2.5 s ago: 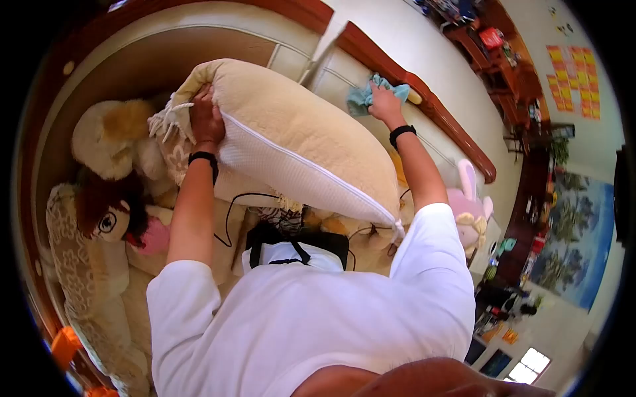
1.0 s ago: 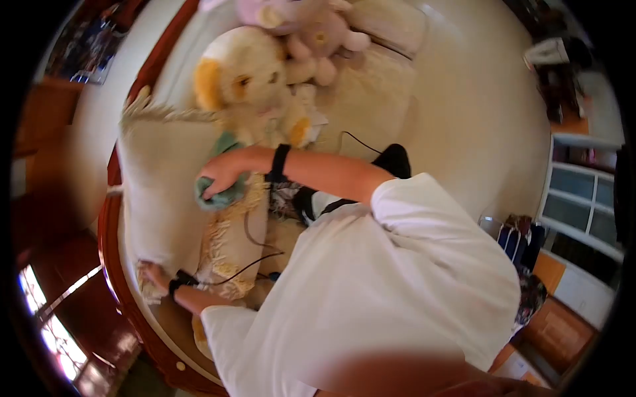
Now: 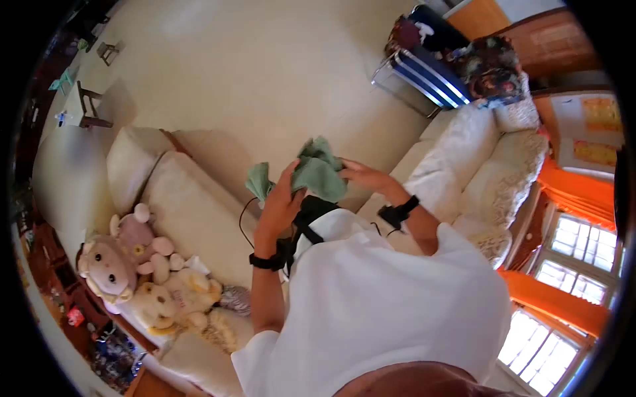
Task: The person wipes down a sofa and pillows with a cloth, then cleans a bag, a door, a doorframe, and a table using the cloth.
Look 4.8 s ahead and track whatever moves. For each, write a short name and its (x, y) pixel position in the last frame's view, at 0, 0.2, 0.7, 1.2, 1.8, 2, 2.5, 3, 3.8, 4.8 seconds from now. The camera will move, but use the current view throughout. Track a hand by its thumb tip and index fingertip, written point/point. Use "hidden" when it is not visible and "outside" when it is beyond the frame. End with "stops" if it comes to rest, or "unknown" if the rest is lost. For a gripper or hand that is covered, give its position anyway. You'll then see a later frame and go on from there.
green cleaning cloth: (314, 173) (336, 171) (417, 106) (491, 90) (521, 84) (516, 83) (518, 82) (515, 81) (523, 88) (521, 85)
left hand: (298, 191)/(297, 164) (323, 184)/(321, 162) (517, 27)/(507, 14) unknown
right hand: (333, 178)/(325, 164) (350, 175)/(339, 163) (436, 120)/(429, 117) (493, 95)/(493, 93) (517, 83)/(520, 84) (519, 83)/(522, 86) (522, 86)/(524, 87) (522, 80)/(523, 81) (524, 95)/(521, 98) (522, 105)/(520, 104)

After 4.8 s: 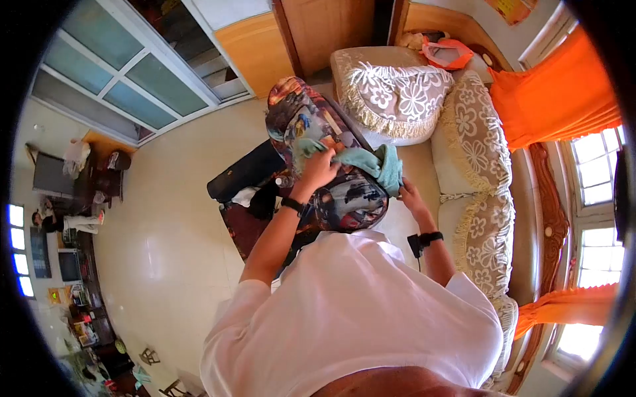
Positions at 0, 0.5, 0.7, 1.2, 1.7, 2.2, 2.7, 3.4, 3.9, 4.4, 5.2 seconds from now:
green cleaning cloth: (363, 162) (349, 159) (352, 163) (355, 141) (372, 146) (352, 125) (353, 130) (370, 142) (362, 127) (331, 92) (336, 99)
left hand: (339, 166)/(333, 159) (326, 190)/(318, 194) (327, 192)/(318, 199) (334, 132)/(327, 126) (363, 151)/(359, 138) (365, 152)/(360, 132) (359, 164)/(356, 145) (358, 153)/(354, 150) (311, 136)/(300, 124) (309, 132)/(294, 123) (308, 133)/(293, 123)
right hand: (400, 187)/(396, 180) (369, 151)/(372, 147) (374, 155)/(376, 153) (377, 155)/(381, 144) (399, 177)/(399, 165) (368, 153)/(374, 135) (373, 158)/(376, 148) (369, 162)/(376, 148) (361, 154)/(370, 140) (338, 114)/(342, 109) (340, 118)/(343, 104)

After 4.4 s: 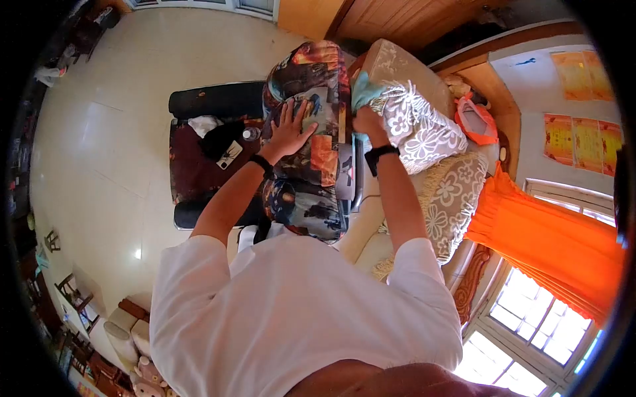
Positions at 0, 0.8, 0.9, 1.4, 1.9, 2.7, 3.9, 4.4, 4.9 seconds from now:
green cleaning cloth: (364, 93) (363, 103) (364, 120) (365, 163) (370, 205) (370, 210) (361, 205) (318, 223) (226, 237)
left hand: (316, 127)/(306, 102) (314, 125)/(304, 100) (314, 129)/(304, 102) (344, 178)/(364, 169) (351, 221)/(367, 209) (361, 212)/(364, 209) (342, 225)/(345, 215) (295, 238)/(299, 224) (215, 241)/(215, 239)
right hand: (354, 121)/(360, 115) (352, 124)/(365, 110) (351, 147)/(362, 134) (353, 187)/(358, 179) (349, 208)/(359, 197) (353, 212)/(366, 202) (352, 218)/(365, 203) (313, 243)/(320, 228) (229, 249)/(227, 237)

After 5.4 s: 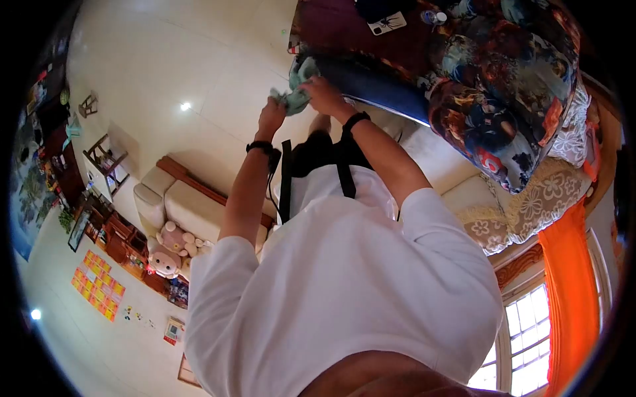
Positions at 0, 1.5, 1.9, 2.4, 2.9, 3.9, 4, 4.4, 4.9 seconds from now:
green cleaning cloth: (297, 87) (250, 58) (210, 2) hidden hidden hidden hidden hidden hidden
left hand: (284, 104)/(278, 101) (235, 74)/(245, 41) (201, 17)/(209, 3) unknown
right hand: (312, 101)/(301, 87) (253, 69)/(265, 53) (192, 18)/outside outside unknown

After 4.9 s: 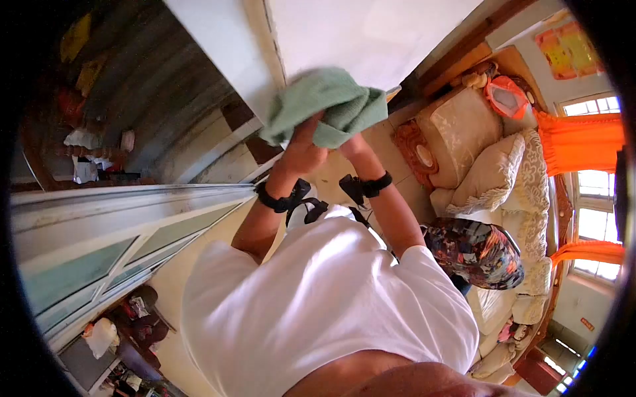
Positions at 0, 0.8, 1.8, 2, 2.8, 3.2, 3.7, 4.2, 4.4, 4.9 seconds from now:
green cleaning cloth: (324, 106) (423, 71) (449, 36) (442, 20) outside (495, 15) (502, 18) (506, 13) (497, 19) (503, 12)
wooden panel door: (412, 29) (412, 29) outside outside outside outside stops
left hand: (331, 131)/(334, 102) (427, 101)/(413, 72) (467, 46)/(462, 36) (462, 36)/(456, 27) (449, 7)/(445, 5) (489, 8)/(489, 8) (495, 16)/(496, 13) (502, 11)/(503, 9) (492, 14)/(497, 14) (498, 6)/(506, 8)
right hand: (323, 125)/(324, 97) (432, 84)/(428, 60) (449, 47)/(440, 31) (441, 23)/(433, 8) outside (495, 16)/(502, 14) (503, 21)/(511, 20) (507, 17)/(513, 16) (499, 28)/(504, 25) (505, 17)/(511, 19)

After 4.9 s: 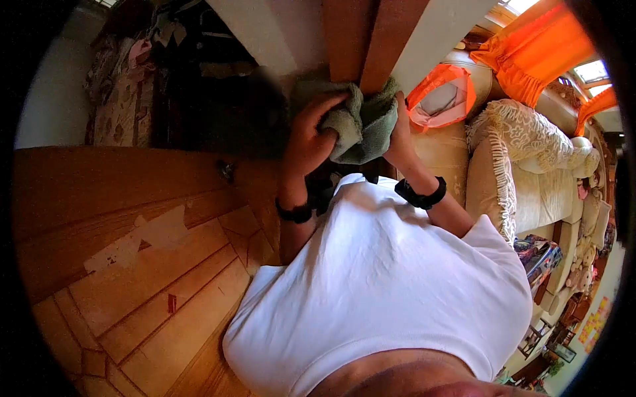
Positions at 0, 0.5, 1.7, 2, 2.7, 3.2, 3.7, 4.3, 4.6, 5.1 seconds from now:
green cleaning cloth: (353, 119) (352, 117) (426, 104) (397, 119) (388, 171) (257, 241) (277, 265) (289, 305) (297, 312) (350, 349)
wooden panel door: (149, 278) (149, 278) (149, 278) (149, 278) (149, 278) (149, 278) (149, 278) (149, 278) (149, 278) (264, 304)
left hand: (328, 128)/(342, 92) (339, 122)/(360, 82) (409, 122)/(400, 105) (377, 109)/(344, 95) (367, 155)/(330, 132) (304, 250)/(269, 256) (313, 274)/(289, 281) (315, 299)/(300, 313) (317, 306)/(303, 329) (360, 345)/(364, 361)
right hand: (367, 119)/(378, 92) (370, 125)/(382, 89) (434, 100)/(431, 83) (401, 113)/(394, 101) (377, 151)/(371, 157) (269, 246)/(245, 223) (279, 265)/(256, 253) (303, 304)/(274, 305) (304, 300)/(277, 306) (186, 228)/(176, 220)

